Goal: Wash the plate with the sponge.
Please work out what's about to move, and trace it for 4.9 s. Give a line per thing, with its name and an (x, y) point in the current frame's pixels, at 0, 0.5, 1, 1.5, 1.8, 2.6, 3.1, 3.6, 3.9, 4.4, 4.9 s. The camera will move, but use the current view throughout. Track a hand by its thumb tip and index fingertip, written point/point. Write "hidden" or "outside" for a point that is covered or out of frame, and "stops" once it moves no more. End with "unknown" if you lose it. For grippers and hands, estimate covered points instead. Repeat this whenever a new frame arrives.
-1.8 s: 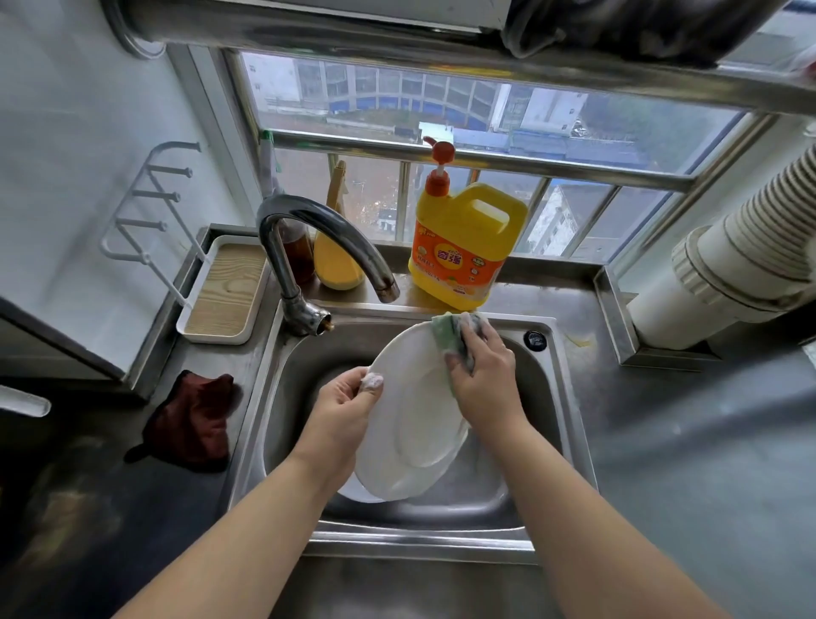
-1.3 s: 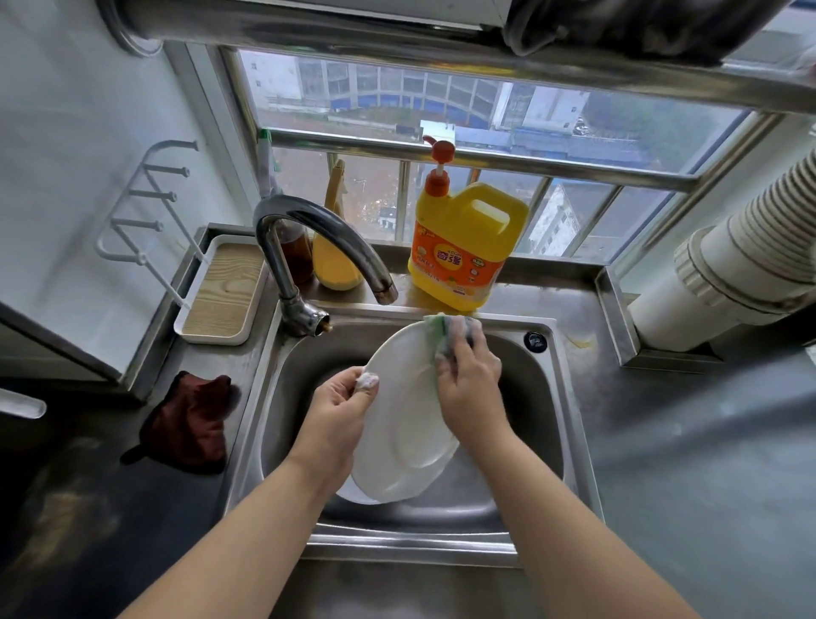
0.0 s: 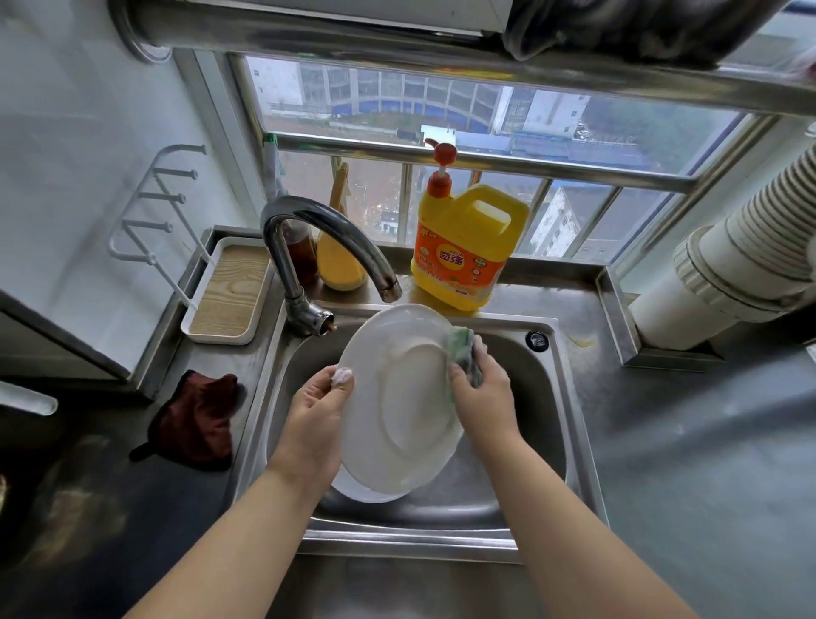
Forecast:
white plate: (399, 400) (410, 394) (405, 403) (399, 408) (400, 407) (397, 398) (403, 388) (394, 401) (403, 404) (388, 411) (383, 418)
green sponge: (464, 352) (488, 363) (455, 346) (419, 339) (450, 334) (443, 332) (479, 358) (435, 335) (455, 329) (416, 341) (381, 343)
left hand: (352, 370)/(366, 381) (353, 423)/(355, 385) (365, 350)/(384, 360) (372, 361)/(389, 379) (362, 364)/(384, 383) (353, 356)/(374, 372) (354, 410)/(354, 378) (374, 349)/(384, 367) (373, 359)/(388, 381) (364, 363)/(373, 386) (361, 361)/(372, 381)
right hand: (448, 364)/(469, 334) (469, 380)/(483, 333) (445, 356)/(461, 307) (407, 352)/(423, 308) (442, 344)/(465, 309) (430, 342)/(454, 308) (461, 362)/(484, 328) (417, 346)/(444, 305) (450, 334)/(471, 307) (403, 354)/(422, 318) (372, 361)/(385, 316)

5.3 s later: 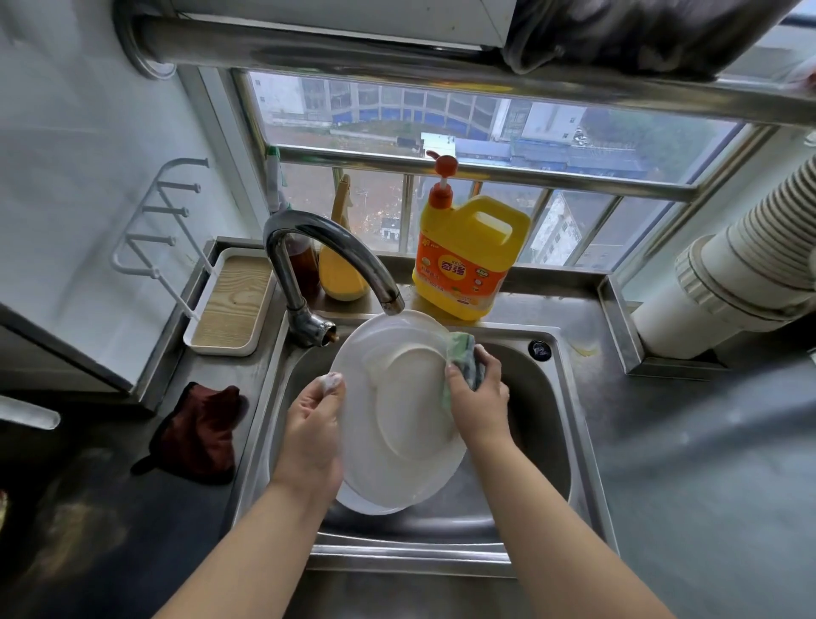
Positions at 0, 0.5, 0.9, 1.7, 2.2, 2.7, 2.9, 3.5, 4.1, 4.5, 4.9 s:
white plate: (399, 408) (410, 410) (394, 439) (379, 427) (380, 418) (392, 389) (401, 418) (399, 416) (384, 418) (386, 394) (404, 399)
green sponge: (463, 360) (483, 350) (404, 357) (394, 349) (390, 344) (468, 375) (472, 360) (444, 338) (412, 346) (463, 368) (482, 370)
left hand: (345, 375)/(348, 397) (351, 393)/(363, 381) (379, 367)/(401, 381) (358, 378)/(380, 386) (358, 370)/(378, 374) (336, 379)/(344, 377) (348, 392)/(359, 377) (354, 374)/(380, 389) (351, 380)/(371, 393) (330, 367)/(348, 376) (341, 386)/(354, 364)
right hand: (448, 363)/(470, 342) (465, 363)/(483, 320) (388, 376)/(404, 326) (382, 361)/(400, 324) (379, 357)/(397, 317) (452, 375)/(474, 355) (453, 371)/(468, 331) (435, 343)/(454, 315) (404, 353)/(419, 320) (452, 365)/(468, 354) (465, 375)/(487, 345)

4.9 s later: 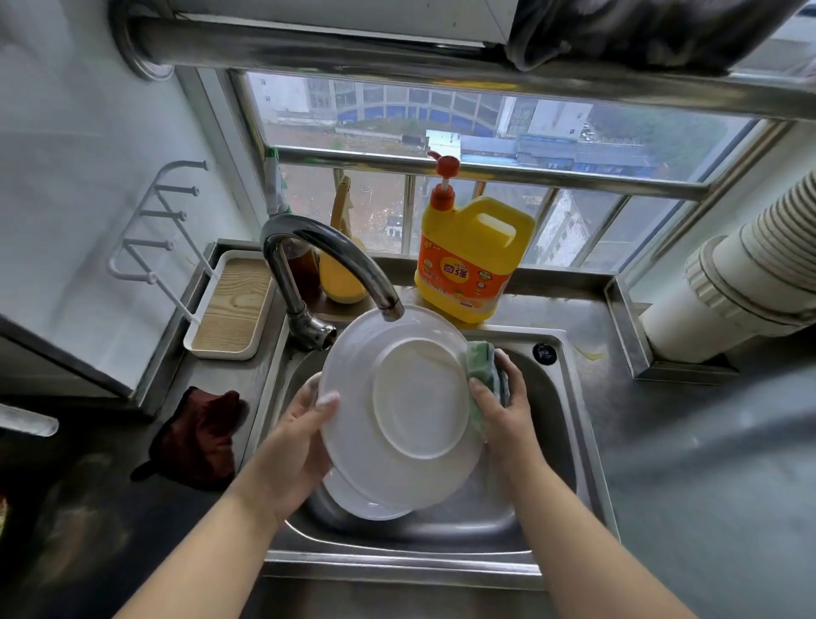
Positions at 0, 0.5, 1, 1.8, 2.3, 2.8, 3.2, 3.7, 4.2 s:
white plate: (404, 406) (395, 409) (388, 391) (400, 414) (402, 411) (392, 417) (410, 428) (409, 426) (387, 404)
green sponge: (485, 375) (409, 365) (450, 373) (427, 359) (468, 400) (440, 439) (418, 363) (450, 358) (417, 439)
left hand: (339, 393)/(353, 370) (355, 374)/(378, 377) (335, 378)/(356, 369) (364, 397)/(382, 398) (355, 398)/(371, 399) (345, 392)/(363, 394) (380, 410)/(398, 410) (369, 411)/(388, 404) (347, 384)/(359, 380)
right hand: (468, 381)/(490, 350) (399, 383)/(412, 339) (439, 386)/(454, 349) (418, 365)/(434, 334) (458, 409)/(468, 378) (439, 465)/(428, 425) (410, 376)/(419, 340) (440, 365)/(455, 337) (399, 451)/(422, 414)

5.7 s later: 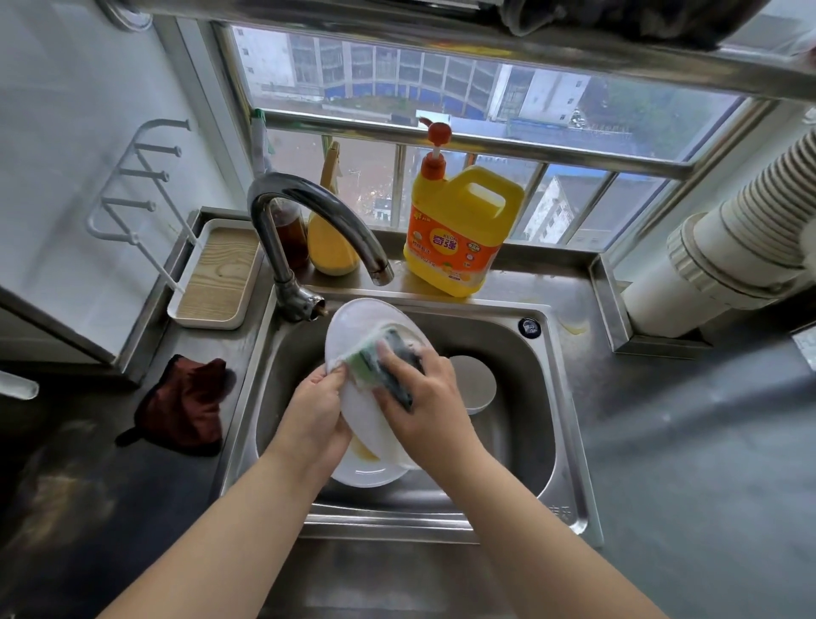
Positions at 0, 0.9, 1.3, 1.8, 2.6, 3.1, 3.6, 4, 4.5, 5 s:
white plate: (375, 378) (398, 417) (386, 407) (390, 393) (379, 397) (350, 406) (310, 394) (303, 405) (326, 409) (355, 403)
white plate: (367, 467) (367, 467) (367, 467) (367, 467) (367, 467) (367, 467) (365, 382) (359, 372) (376, 332) (455, 349)
green sponge: (381, 362) (405, 359) (449, 398) (425, 440) (476, 441) (455, 381) (469, 385) stops
left hand: (347, 357)/(374, 350) (358, 369)/(385, 379) (371, 388)/(380, 393) (386, 399)/(379, 399) (335, 425)/(345, 397) (298, 432)/(307, 408) (273, 419)/(280, 390) (262, 424)/(266, 397) (277, 430)/(290, 404) (308, 421)/(323, 410)
right hand: (376, 385)/(376, 340) (394, 379)/(396, 334) (441, 418)/(445, 351) (427, 452)/(417, 420) (467, 443)/(464, 421) (455, 390)/(468, 378) (415, 436)/(423, 450) (412, 429)/(418, 430) (463, 390)/(465, 391) (535, 401)/(543, 408)

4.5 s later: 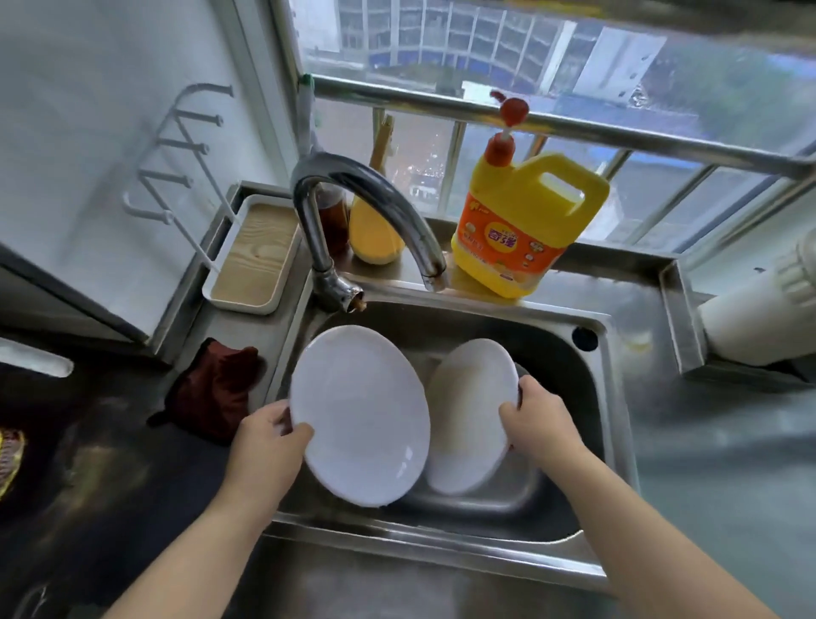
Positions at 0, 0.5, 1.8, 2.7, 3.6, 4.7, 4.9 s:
white plate: (360, 415) (396, 408) (428, 478) stops
white plate: (471, 416) (562, 432) (433, 376) (423, 382) (440, 387) (489, 388) (490, 393)
green sponge: (512, 396) (512, 396) (512, 396) (512, 396) (423, 420) (462, 379) (436, 414)
left hand: (307, 431)/(322, 407) (338, 419)/(354, 409) (370, 418)/(370, 410) (374, 428)/(363, 401) (386, 435)/(390, 398) (405, 401)/(408, 362) (399, 400)/(404, 359)
right hand: (507, 404)/(510, 406) (591, 429)/(602, 438) (488, 427)/(492, 420) (459, 442)/(462, 439) (423, 442)/(418, 390) (463, 395)/(459, 352) (454, 442)/(426, 405)

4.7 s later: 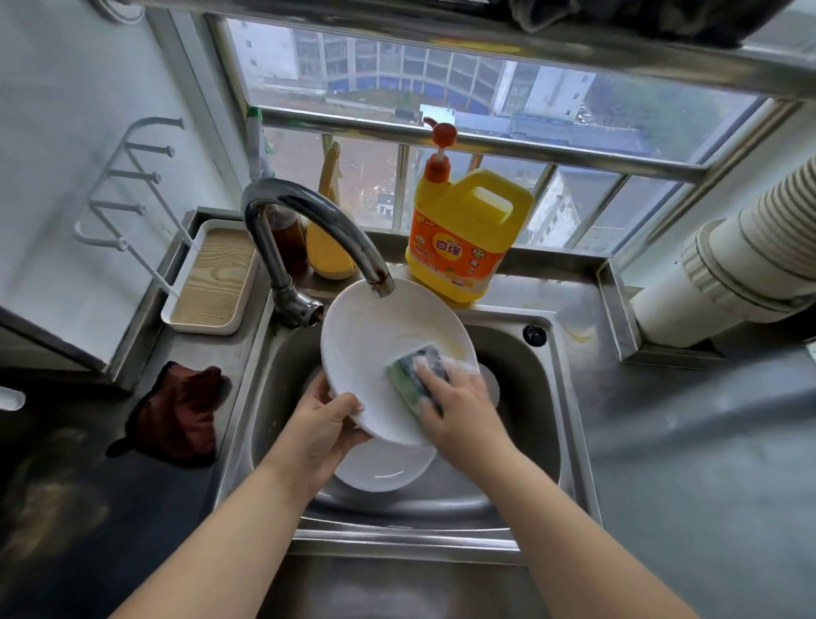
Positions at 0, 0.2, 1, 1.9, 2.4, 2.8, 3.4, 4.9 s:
white plate: (398, 361) (400, 364) (401, 356) (403, 368) (392, 366) (397, 379) (395, 384) (422, 382)
green sponge: (418, 379) (394, 413) (425, 408) (437, 404) (444, 399) (446, 391) (449, 388) (401, 413)
left hand: (365, 404)/(366, 366) (360, 404)/(361, 364) (369, 389)/(365, 347) (365, 393)/(367, 354) (362, 405)/(364, 356) (366, 409)/(372, 367) (359, 409)/(370, 371) (391, 413)/(407, 377)
right hand: (420, 394)/(415, 354) (412, 438)/(385, 407) (434, 427)/(421, 388) (446, 450)/(438, 401) (443, 405)/(439, 371) (449, 405)/(442, 370) (456, 400)/(447, 365) (389, 455)/(395, 405)

